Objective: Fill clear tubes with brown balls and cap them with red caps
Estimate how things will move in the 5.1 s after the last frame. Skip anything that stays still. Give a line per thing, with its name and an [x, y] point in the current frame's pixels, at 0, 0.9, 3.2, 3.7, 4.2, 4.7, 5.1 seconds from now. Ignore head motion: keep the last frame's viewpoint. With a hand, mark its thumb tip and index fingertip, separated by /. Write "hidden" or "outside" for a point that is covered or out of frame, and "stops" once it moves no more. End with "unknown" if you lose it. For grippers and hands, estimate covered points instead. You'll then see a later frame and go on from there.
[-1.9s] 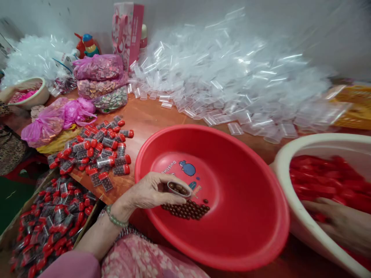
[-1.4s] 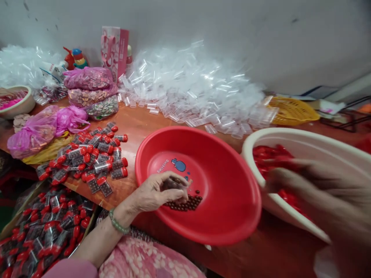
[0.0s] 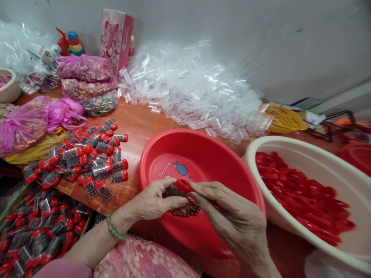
red plastic basin: [202, 189] [202, 189] [202, 189] [202, 189] [208, 197] [207, 196] [204, 191]
red cap: [184, 186] [186, 194] hidden hidden hidden hidden hidden
clear plastic tube: hidden hidden hidden hidden [197, 125] [179, 169] [203, 189]
left hand: [197, 202]/[193, 199] [180, 179]/[183, 189] [113, 160]/[112, 154] [126, 161]/[129, 153] [161, 166]/[151, 153] [159, 168]/[154, 152] [160, 173]/[155, 152]
right hand: [193, 195]/[185, 189] [190, 197]/[190, 185] [220, 152]/[210, 148] [188, 121]/[187, 121] [199, 123]/[203, 126] [176, 170]/[182, 169] [204, 187]/[202, 185]

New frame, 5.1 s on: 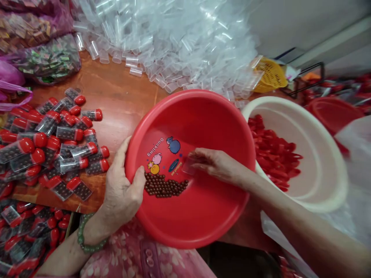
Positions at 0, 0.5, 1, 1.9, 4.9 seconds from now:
red plastic basin: [190, 168] [194, 166] [200, 164] [191, 175] [196, 172]
clear plastic tube: [189, 166] [189, 182] [182, 191] [167, 178] [173, 168]
left hand: [144, 166]/[134, 137] [149, 170]/[140, 138] [155, 175]/[148, 140] [134, 150]/[125, 125] [201, 185]/[188, 172]
right hand: [191, 164]/[188, 161] [199, 184]/[186, 182] [182, 197]/[180, 194] [164, 185]/[152, 177] unknown

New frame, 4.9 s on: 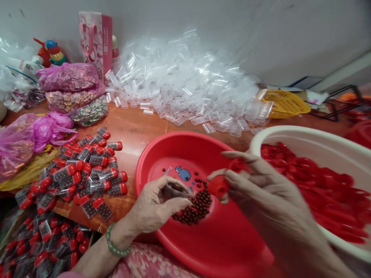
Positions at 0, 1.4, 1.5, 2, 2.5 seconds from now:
clear plastic tube: [177, 191] [167, 193] stops
red cap: hidden [180, 182] [179, 180] [189, 179] [172, 180]
left hand: [196, 204]/[189, 195] [186, 201]/[179, 198] [188, 202]/[182, 198] [186, 201]/[179, 200] [183, 201]/[183, 195]

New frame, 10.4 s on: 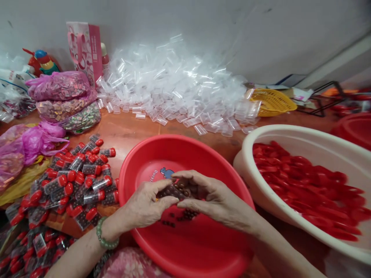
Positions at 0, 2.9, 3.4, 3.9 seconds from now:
clear plastic tube: [176, 191] [159, 184] [161, 190] [156, 187]
red cap: hidden hidden [190, 197] [174, 192]
left hand: [179, 199]/[188, 190] [174, 205]/[169, 172] [179, 198]/[170, 183] [177, 196]/[166, 183]

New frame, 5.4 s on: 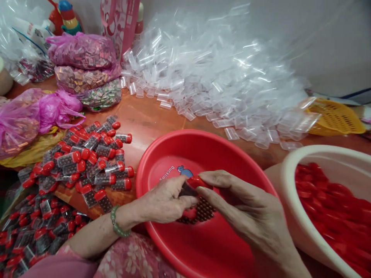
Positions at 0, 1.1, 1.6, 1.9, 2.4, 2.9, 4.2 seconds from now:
red plastic basin: [212, 207] [212, 207] [212, 207] [212, 207] [205, 200] [208, 192] [235, 190]
clear plastic tube: [187, 190] [178, 198] hidden hidden hidden hidden hidden
clear plastic tube: hidden hidden hidden hidden [193, 106] [211, 177] [171, 214]
left hand: [200, 202]/[204, 197] [183, 185]/[183, 190] [111, 163]/[109, 161] [115, 161]/[114, 155] [158, 179]/[145, 155] [156, 179]/[154, 143] [194, 182]/[197, 138]
right hand: [199, 190]/[196, 182] [174, 205]/[177, 178] [189, 132]/[183, 129] unknown

